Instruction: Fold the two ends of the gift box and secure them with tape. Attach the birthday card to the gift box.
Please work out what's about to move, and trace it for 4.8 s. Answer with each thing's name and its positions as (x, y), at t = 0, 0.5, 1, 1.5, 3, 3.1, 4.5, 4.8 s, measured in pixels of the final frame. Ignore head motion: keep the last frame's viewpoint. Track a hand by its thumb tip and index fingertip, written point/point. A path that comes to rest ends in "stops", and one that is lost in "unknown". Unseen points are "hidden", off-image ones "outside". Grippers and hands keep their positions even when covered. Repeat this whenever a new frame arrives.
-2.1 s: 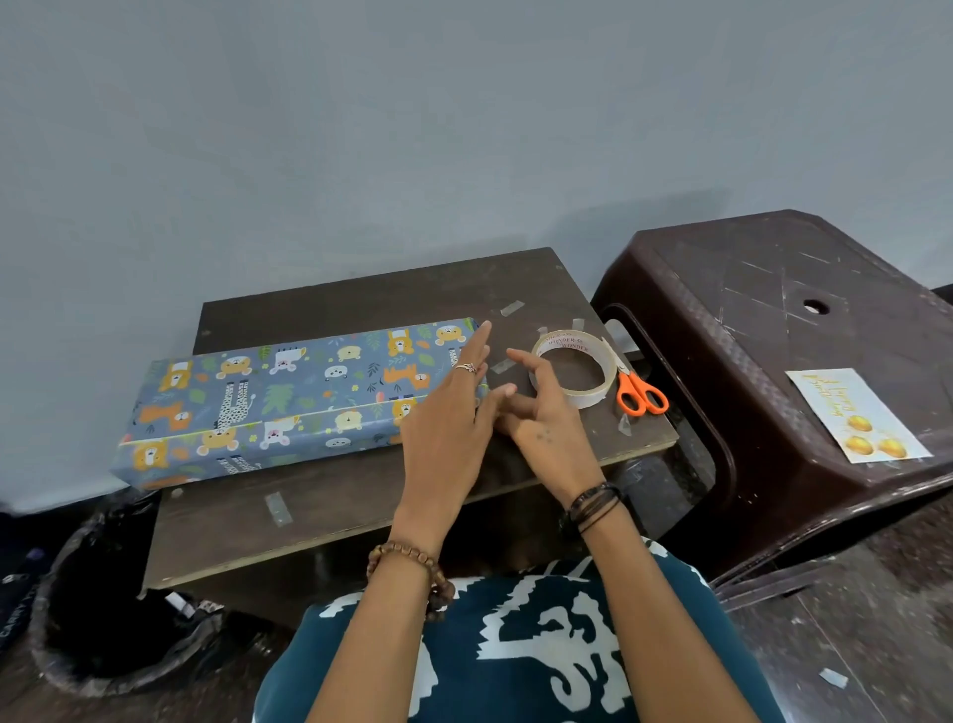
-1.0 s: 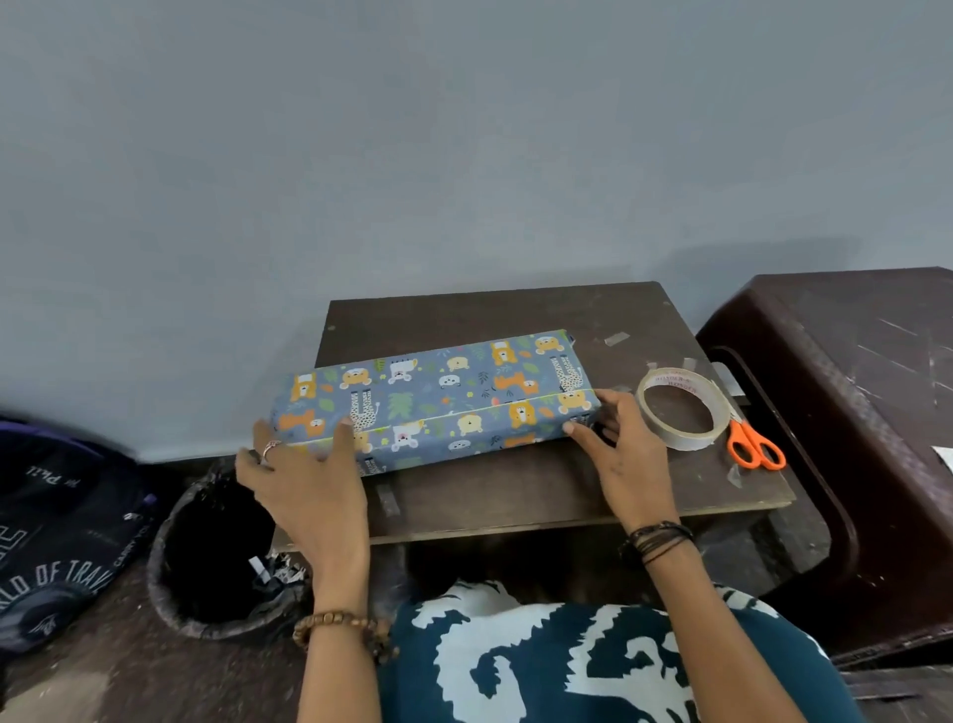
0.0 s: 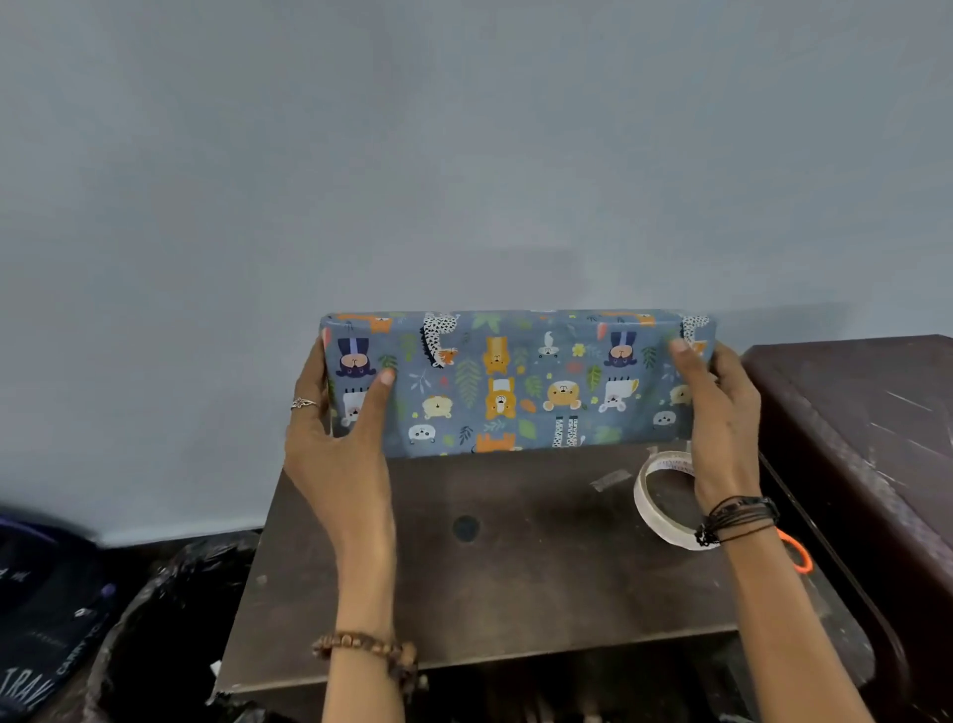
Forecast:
gift box in blue animal paper: (518, 382) (491, 413) (507, 351) (577, 372) (457, 444) (458, 443) (464, 451) (464, 451)
left hand: (385, 369)/(327, 330) (324, 383)/(286, 358) (603, 455)/(514, 420) (515, 469)/(469, 398) (394, 449)/(288, 471) (396, 451)/(289, 480) (598, 645)/(627, 607) (805, 573)/(834, 528)
right hand: (672, 336)/(661, 343) (634, 366)/(633, 363) (633, 419)/(642, 420) (582, 435)/(588, 418) (575, 442)/(604, 422) (576, 448)/(606, 421) (648, 614)/(618, 574) (852, 557)/(840, 519)

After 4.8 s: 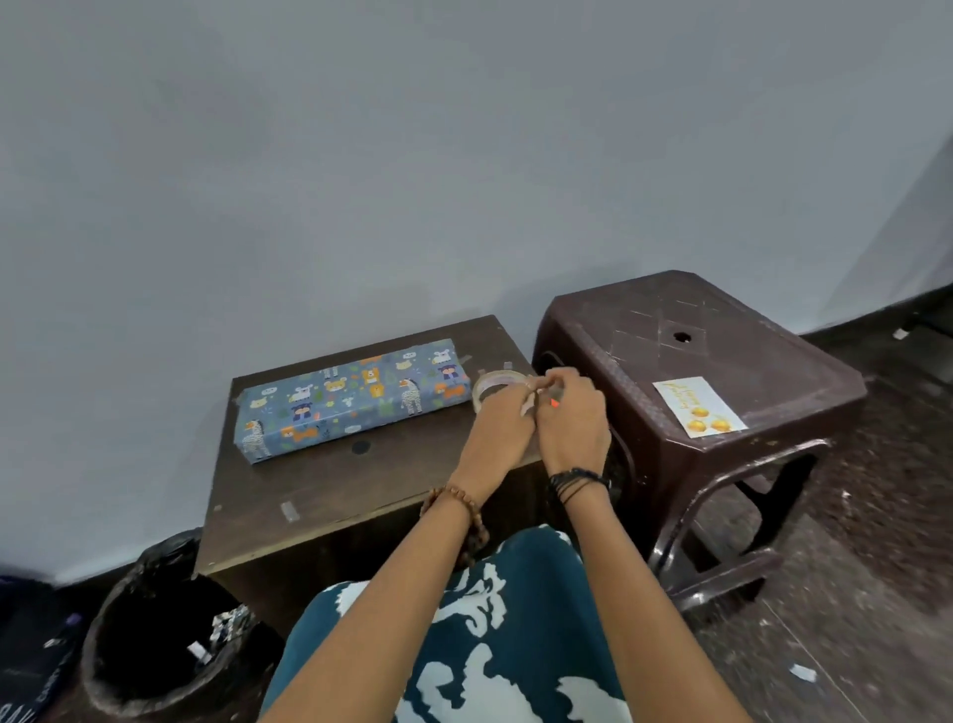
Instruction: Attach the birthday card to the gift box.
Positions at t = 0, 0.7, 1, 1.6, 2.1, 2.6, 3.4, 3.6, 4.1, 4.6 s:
birthday card: (698, 405) (707, 416) (700, 418) (410, 385) (360, 375) (353, 384) stops
piece of clear tape: (508, 365) (508, 365) (508, 365) (508, 365) (508, 365) (512, 362) (518, 358) (507, 339) (401, 343) (349, 367)
left hand: (531, 401)/(549, 378) (696, 406)/(684, 376) (675, 400)/(665, 371) (379, 389)/(376, 378) (304, 395)/(307, 371) (443, 401)/(451, 374) (490, 404)/(505, 397) (491, 412)/(508, 396) (376, 382)/(383, 365) (352, 385)/(331, 373)

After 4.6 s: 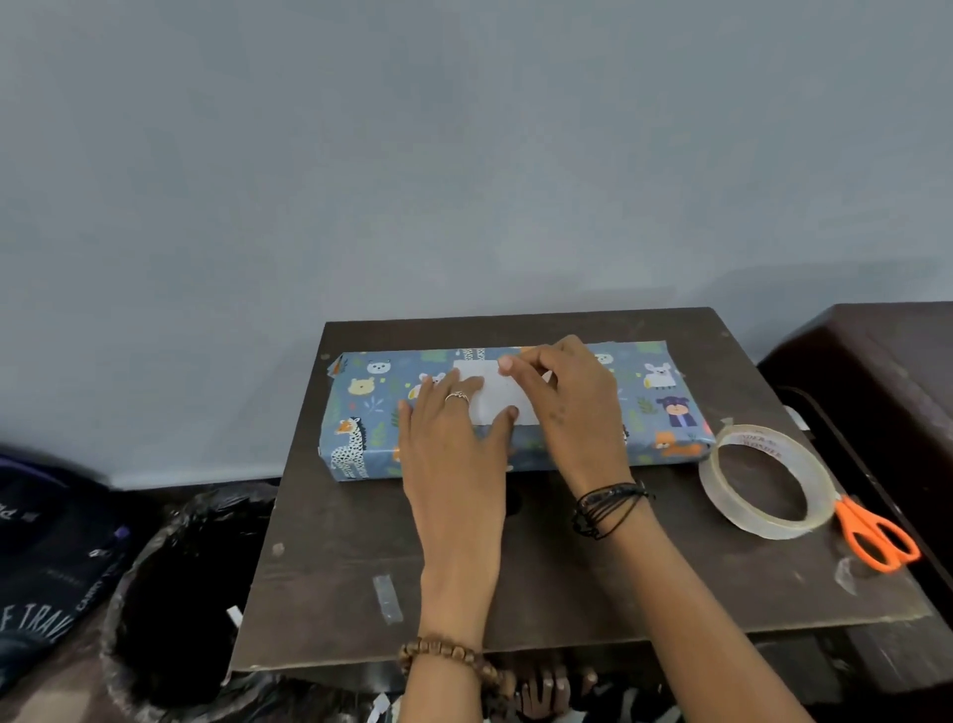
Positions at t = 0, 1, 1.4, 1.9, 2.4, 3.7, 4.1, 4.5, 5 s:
birthday card: (496, 392) (492, 387) (513, 375) (527, 368) (493, 365) (554, 349) (520, 371) (516, 377) (512, 383)
piece of clear tape: (505, 365) (501, 389) (510, 371) (527, 361) hidden hidden hidden hidden hidden
left hand: (505, 398)/(471, 365) (501, 401)/(435, 330) (493, 390)/(450, 335) (522, 371)/(479, 335) (493, 365)/(438, 334) (501, 397)/(493, 316) (477, 377)/(459, 352) (477, 379)/(450, 338) (475, 387)/(433, 323)
right hand: (505, 352)/(505, 368) (499, 380)/(506, 383) (507, 358)/(558, 320) (526, 355)/(566, 312) (519, 362)/(525, 344) (565, 355)/(555, 358) (536, 369)/(537, 387) (535, 371)/(569, 402) (534, 372)/(549, 390)

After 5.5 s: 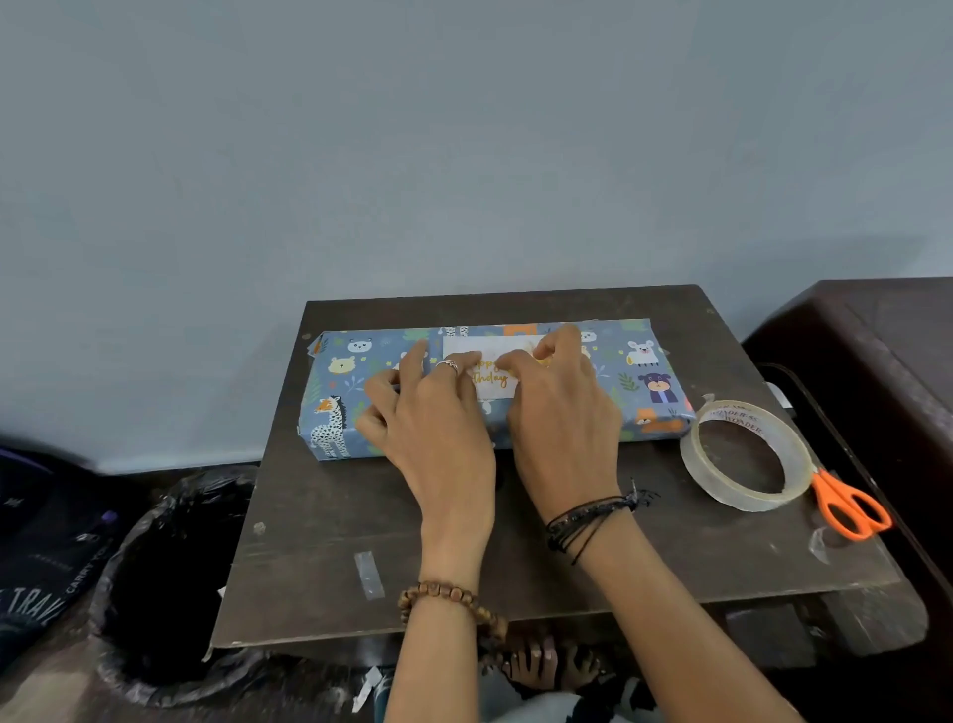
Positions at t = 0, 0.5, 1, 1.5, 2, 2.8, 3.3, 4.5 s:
gift box in blue animal paper: (493, 389) (493, 389) (513, 336) (513, 338) (506, 323) stops
birthday card: (491, 365) (523, 303) stops
roll of clear tape: (746, 455) (746, 455) (746, 455) (746, 455) (746, 455) (748, 457) (796, 435) (900, 314)
left hand: (452, 369)/(461, 355) (371, 390)/(300, 384) (441, 360)/(380, 318) (434, 370)/(369, 329) (482, 382)/(458, 353) (694, 453)/(684, 460) (762, 455)/(747, 432) (812, 418)/(808, 400)
right hand: (532, 396)/(514, 381) (642, 363)/(681, 340) (647, 331)/(676, 310) (648, 332)/(681, 307) (615, 362)/(651, 310) (814, 464)/(846, 463) (865, 455)/(868, 461) (899, 448)/(883, 431)

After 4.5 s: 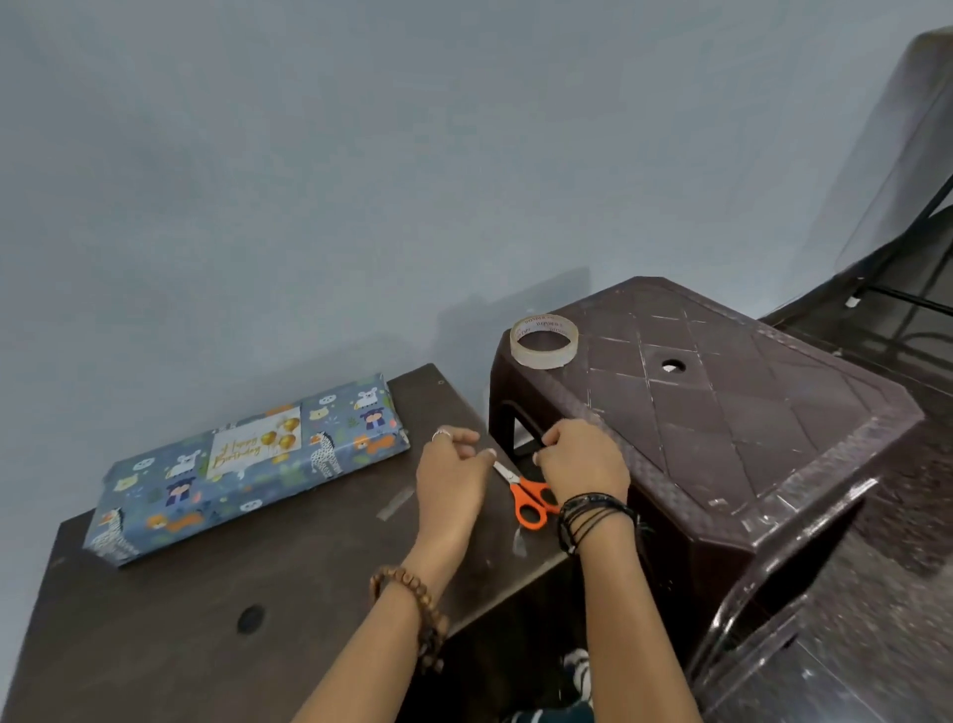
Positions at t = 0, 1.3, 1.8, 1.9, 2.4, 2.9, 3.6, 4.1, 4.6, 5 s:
orange scissors: (526, 493) (595, 386) stops
piece of clear tape: (520, 543) (520, 543) (520, 543) (520, 543) (502, 516) (413, 507) (430, 484) stops
left hand: (489, 449)/(481, 437) (569, 381)/(585, 369) (503, 557)/(501, 522) (506, 563)/(498, 519) (499, 566)/(490, 519) (377, 533)/(350, 495) (406, 507)/(398, 484) (406, 506)/(398, 476) (405, 506)/(400, 485) (407, 508)/(397, 492)
right hand: (547, 446)/(546, 435) (625, 394)/(623, 386) (532, 513)/(511, 505) (533, 532)/(503, 515) (504, 513)/(492, 516) (423, 500)/(411, 482) (436, 474)/(431, 459) stops

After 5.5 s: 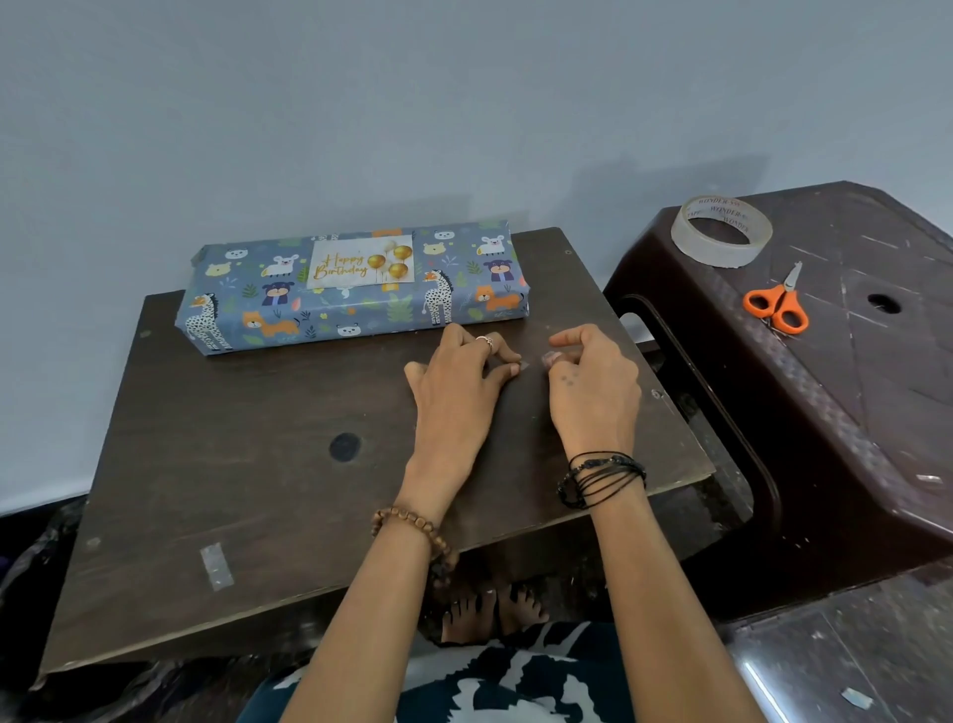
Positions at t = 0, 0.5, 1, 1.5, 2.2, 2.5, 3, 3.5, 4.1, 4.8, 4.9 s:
piece of clear tape: (549, 359) (549, 362) (492, 362) (385, 377) (271, 446) (292, 438) (292, 438) (290, 436) (248, 500) (346, 398) (400, 351)
strip of clear tape: (520, 365) (515, 365) (487, 349) (383, 378) (266, 449) (286, 441) (287, 441) (285, 439) (242, 503) (342, 400) (397, 352)
strip of clear tape: (217, 566) (217, 566) (217, 566) (217, 566) (217, 566) (217, 566) (217, 566) (217, 566) (206, 540) (346, 393) (399, 348)
left hand: (514, 356)/(516, 354) (503, 351)/(516, 362) (489, 340)/(503, 351) (344, 386)/(348, 364) (217, 573)/(219, 529) (206, 571)/(206, 539) (206, 573)/(193, 540) (193, 552)/(195, 522) (197, 533)/(211, 545) (222, 441)/(202, 390) (220, 397)/(192, 354)
right hand: (560, 350)/(556, 332) (562, 356)/(545, 346) (482, 358)/(485, 346) (402, 369)/(387, 362) (299, 432)/(257, 436) (323, 428)/(279, 433) (323, 428)/(278, 432) (321, 427)/(277, 429) (265, 489)/(230, 485) (345, 393)/(350, 355) (399, 342)/(405, 323)

